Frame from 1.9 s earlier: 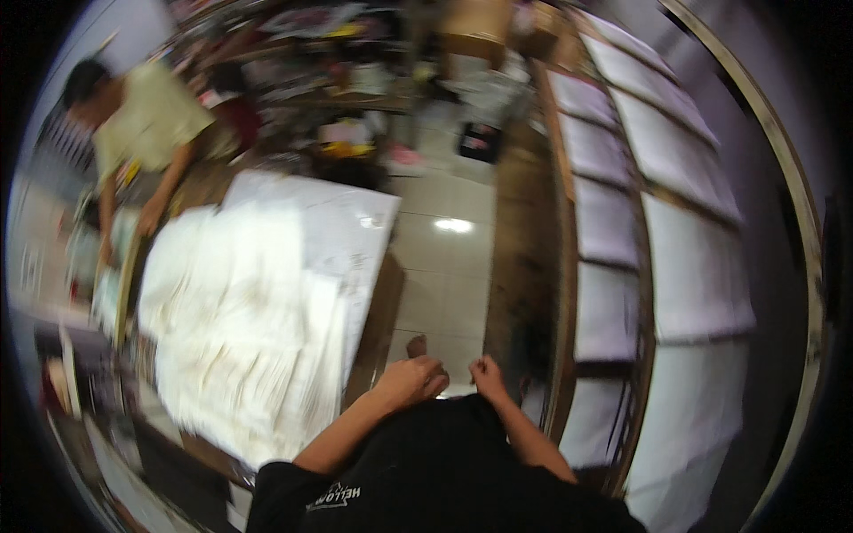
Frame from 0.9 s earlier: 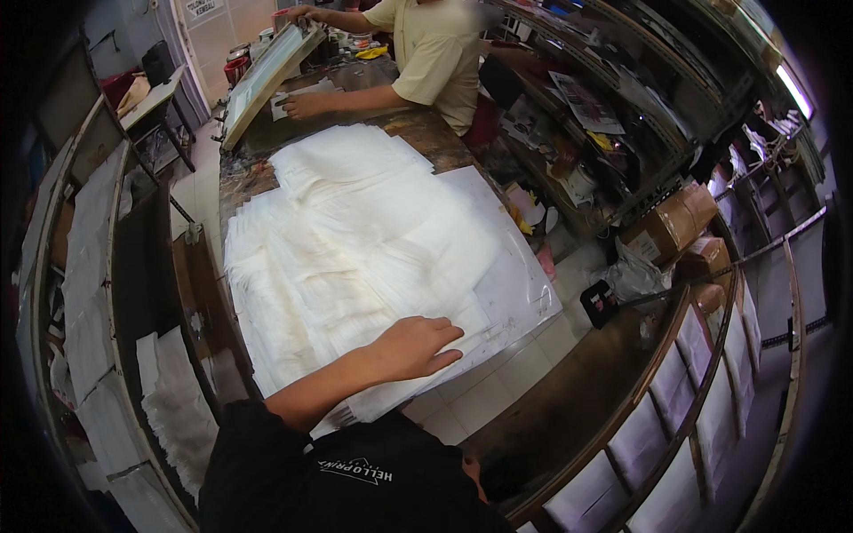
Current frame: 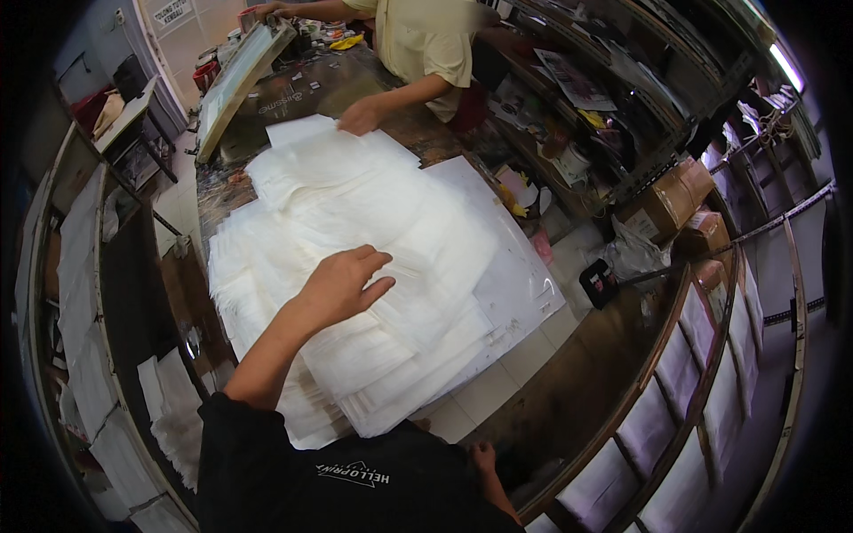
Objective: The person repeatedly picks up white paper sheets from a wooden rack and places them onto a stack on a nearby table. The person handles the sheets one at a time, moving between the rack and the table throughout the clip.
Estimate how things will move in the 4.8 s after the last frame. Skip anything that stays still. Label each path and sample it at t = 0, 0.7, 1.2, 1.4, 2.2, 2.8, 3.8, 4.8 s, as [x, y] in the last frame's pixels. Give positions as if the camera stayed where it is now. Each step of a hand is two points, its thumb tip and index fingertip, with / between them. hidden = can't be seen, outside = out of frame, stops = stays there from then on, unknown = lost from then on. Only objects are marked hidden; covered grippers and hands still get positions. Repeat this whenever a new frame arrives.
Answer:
white printed sheet: [303, 132] [381, 175] [509, 290] [532, 396] outside outside outside outside
left hand: [388, 282]/[385, 264] [405, 227]/[402, 224] [481, 329]/[479, 325] [490, 428]/[491, 425] [455, 508]/[457, 500] [465, 509]/[468, 503] [341, 476]/[339, 471] [358, 476]/[355, 471]
right hand: [472, 444]/[475, 446] [464, 450]/[466, 453] [490, 431]/[505, 419] [498, 448]/[514, 431] outside outside outside outside

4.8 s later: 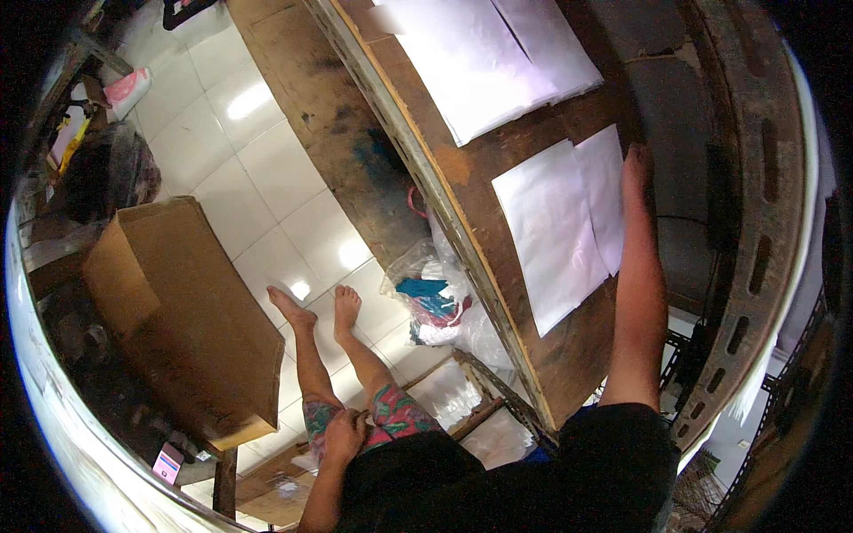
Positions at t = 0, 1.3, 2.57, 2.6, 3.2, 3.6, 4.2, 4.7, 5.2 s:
white printed sheet: hidden hidden hidden hidden hidden outside [573, 276] [561, 259] [593, 272]
right hand: [629, 142]/[631, 142] [213, 306]/[213, 283] [283, 337]/[283, 318] [287, 334]/[287, 315] [220, 432]/[197, 390] [246, 468]/[228, 438] [559, 260]/[551, 259] [555, 275]/[557, 275] [562, 280]/[567, 286]

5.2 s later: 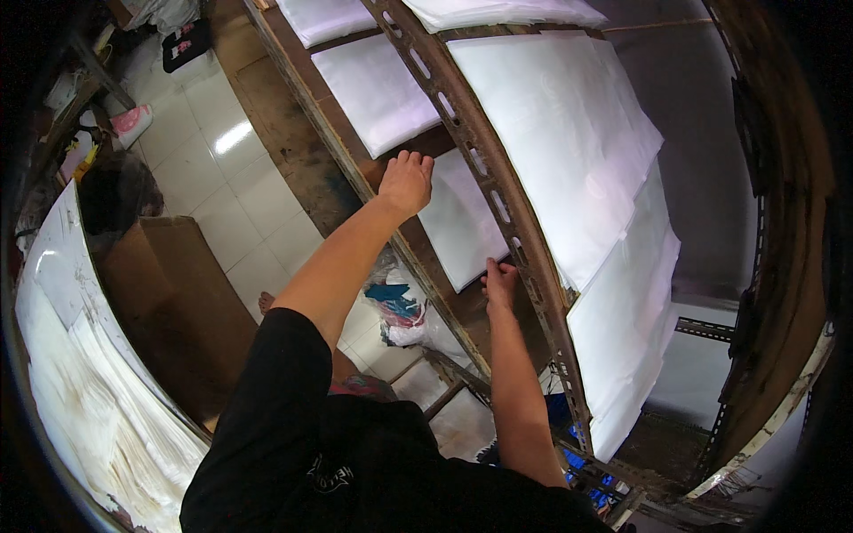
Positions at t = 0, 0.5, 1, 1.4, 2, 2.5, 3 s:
white printed sheet: [461, 221] [461, 219] [464, 222] [373, 114] stops
left hand: [423, 176]/[424, 166] [428, 170]/[425, 170] [424, 182]/[427, 169] [359, 255]/[354, 242] [202, 441]/[188, 424] [164, 508]/[153, 495] outside
right hand: [486, 259]/[496, 266] [475, 264]/[484, 266] [477, 270]/[485, 270] [467, 297]/[475, 285] [333, 253]/[333, 246] [346, 307]/[350, 301] [313, 334]/[318, 324]

